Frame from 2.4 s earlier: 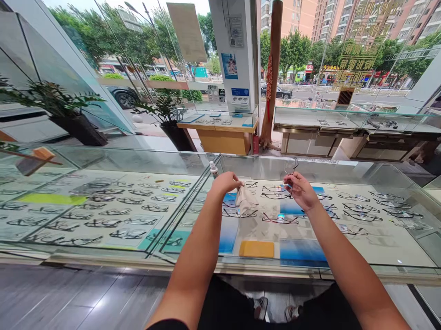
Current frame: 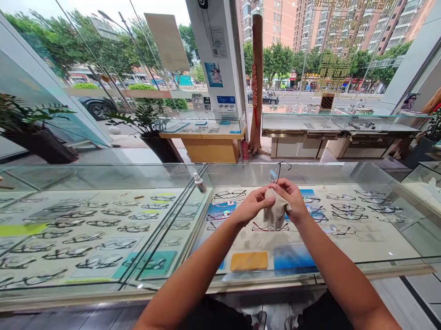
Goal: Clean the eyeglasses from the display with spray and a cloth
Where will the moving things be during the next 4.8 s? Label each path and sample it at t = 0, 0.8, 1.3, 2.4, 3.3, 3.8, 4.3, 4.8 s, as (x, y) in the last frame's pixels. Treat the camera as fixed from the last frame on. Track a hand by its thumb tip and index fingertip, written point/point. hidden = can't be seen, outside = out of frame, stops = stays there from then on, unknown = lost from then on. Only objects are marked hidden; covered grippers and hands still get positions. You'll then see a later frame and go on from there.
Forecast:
beige cleaning cloth: (275, 210) (274, 174) (274, 174) (275, 182) (273, 179) (252, 169) (249, 164) (250, 163)
dark rectangular half-rim eyeglasses: (278, 179) (279, 141) (279, 145) (281, 143) (280, 141) (274, 144) (261, 153) (257, 156)
left hand: (277, 198)/(278, 195) (285, 162)/(282, 167) (280, 158)/(278, 158) (276, 152)/(280, 168) (271, 146)/(274, 169) (249, 133)/(262, 149) (244, 131)/(257, 144) (253, 139)/(250, 144)
right hand: (273, 185)/(274, 187) (278, 138)/(280, 149) (275, 153)/(275, 161) (278, 149)/(272, 156) (277, 142)/(277, 152) (273, 148)/(275, 158) (259, 157)/(263, 165) (255, 160)/(260, 168)

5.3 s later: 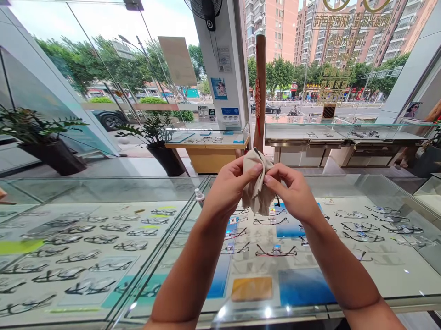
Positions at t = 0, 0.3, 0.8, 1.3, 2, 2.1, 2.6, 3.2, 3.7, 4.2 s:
beige cleaning cloth: (256, 182) (256, 181) (258, 187) (259, 195) (253, 196) (252, 193) (255, 189) (239, 180) (245, 187) (241, 187)
dark rectangular half-rim eyeglasses: (265, 178) (266, 178) (271, 181) (275, 194) (274, 196) (273, 194) (271, 187) (280, 163) (278, 173) (280, 172)
left hand: (266, 163)/(264, 165) (271, 172)/(264, 167) (257, 159)/(259, 176) (262, 164)/(258, 179) (263, 162)/(258, 177) (254, 156)/(253, 178) (265, 165)/(261, 171) (236, 144)/(237, 152) (280, 188)/(261, 148) (277, 186)/(256, 151)
right hand: (262, 176)/(268, 185) (263, 178)/(271, 188) (264, 184)/(277, 191) (265, 195)/(272, 200) (262, 191)/(268, 199) (261, 191)/(270, 198) (263, 185)/(272, 192) (281, 163)/(284, 171) (285, 174)/(290, 185) (294, 171)/(295, 171)

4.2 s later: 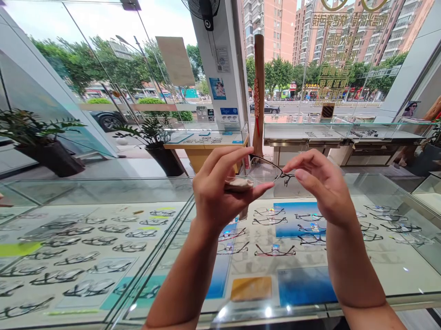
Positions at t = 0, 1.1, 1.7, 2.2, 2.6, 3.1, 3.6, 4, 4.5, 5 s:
beige cleaning cloth: (238, 187) (229, 180) (231, 180) (230, 180) (228, 180) (227, 180) (226, 180) (226, 180) (231, 180) (235, 182)
dark rectangular half-rim eyeglasses: (277, 171) (266, 154) (267, 155) (266, 155) (263, 154) (262, 154) (261, 154) (261, 154) (267, 153) (267, 153)
left hand: (274, 186)/(253, 151) (254, 162)/(231, 144) (257, 163)/(237, 146) (255, 162)/(235, 146) (255, 163)/(231, 144) (255, 164)/(228, 142) (254, 165)/(227, 141) (254, 165)/(227, 141) (255, 162)/(236, 144) (258, 162)/(238, 141)
right hand: (291, 171)/(292, 171) (291, 165)/(301, 143) (293, 163)/(300, 143) (291, 163)/(297, 145) (289, 163)/(294, 145) (288, 163)/(293, 145) (288, 163)/(293, 145) (287, 163)/(292, 145) (291, 163)/(300, 144) (289, 167)/(302, 142)

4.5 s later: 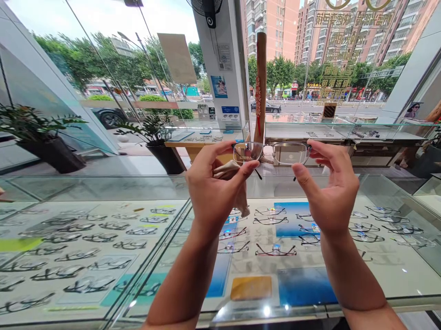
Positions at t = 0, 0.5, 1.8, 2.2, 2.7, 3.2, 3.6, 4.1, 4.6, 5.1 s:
beige cleaning cloth: (233, 179) (237, 181) (242, 183) (241, 187) stops
dark rectangular half-rim eyeglasses: (269, 152) (270, 153) (276, 156) (275, 161) (272, 163) (273, 163) (274, 163) stops
left hand: (258, 161)/(238, 143) (260, 161)/(241, 139) (270, 168)/(234, 141) (274, 173)/(233, 149) (272, 170)/(235, 152) (274, 173)/(235, 153) (280, 177)/(238, 156) stops
right hand: (294, 163)/(304, 143) (293, 167)/(306, 142) (318, 152)/(314, 148) (315, 151)/(315, 148) (312, 153)/(311, 148) (313, 154)/(313, 149) (314, 153)/(314, 149) (315, 152)/(318, 149) stops

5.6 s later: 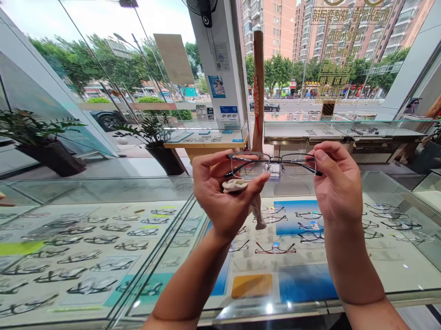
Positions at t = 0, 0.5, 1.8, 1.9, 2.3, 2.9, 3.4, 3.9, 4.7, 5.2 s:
beige cleaning cloth: (238, 188) (239, 188) (253, 210) (255, 220) (256, 241) (234, 220) (228, 220) (226, 224) (225, 230) (223, 230)
dark rectangular half-rim eyeglasses: (274, 163) (275, 163) (271, 157) (272, 158) (267, 172) (288, 183) (272, 214) (272, 217) (309, 190) (299, 197)
left hand: (277, 176)/(235, 157) (277, 176)/(235, 156) (252, 164)/(236, 156) (251, 161)/(244, 163) (257, 170)/(265, 181) (237, 171)/(242, 186) (219, 172)/(226, 188) (220, 175)/(228, 190) (227, 182)/(225, 197) (223, 186)/(229, 195)
right hand: (312, 150)/(315, 147) (313, 150)/(315, 147) (286, 173)/(286, 164) (285, 174)/(284, 169) (267, 183)/(266, 182) (287, 189)/(287, 185) (275, 218)/(275, 224) (276, 226)/(277, 234) (309, 187)/(298, 189) (299, 198)/(295, 197)

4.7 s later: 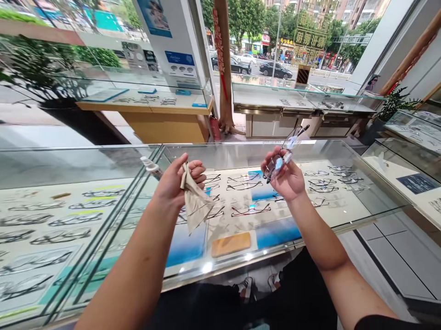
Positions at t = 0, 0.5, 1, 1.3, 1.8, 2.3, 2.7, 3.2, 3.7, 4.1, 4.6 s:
beige cleaning cloth: (195, 201) (193, 201) (197, 198) (195, 196) (201, 197) (200, 195) (199, 169) (209, 193) (215, 180) (208, 165) (195, 128)
dark rectangular half-rim eyeglasses: (283, 155) (274, 160) (247, 187) (247, 186) hidden hidden hidden hidden hidden hidden hidden
round thin metal eyeglasses: hidden hidden hidden hidden (248, 177) (248, 171) (245, 121) (249, 138) (248, 134) (256, 134) (255, 140)
left hand: (190, 150)/(190, 167) (185, 155)/(195, 164) (191, 145)/(197, 164) (194, 147)/(198, 163) (205, 163)/(197, 165) (204, 161)/(194, 162) (219, 122)/(213, 132) (253, 145)/(243, 161) (251, 140)/(244, 151) (239, 134)/(235, 144) (213, 120)/(212, 114)
right hand: (284, 151)/(273, 155) (274, 161)/(270, 162) (249, 196)/(249, 201) (251, 195)/(253, 202) (248, 182)/(247, 185) (252, 170)/(249, 172) (258, 120)/(257, 121) (257, 140)/(247, 143) (251, 129)/(252, 139) (259, 131)/(266, 141) (254, 133)/(259, 142)

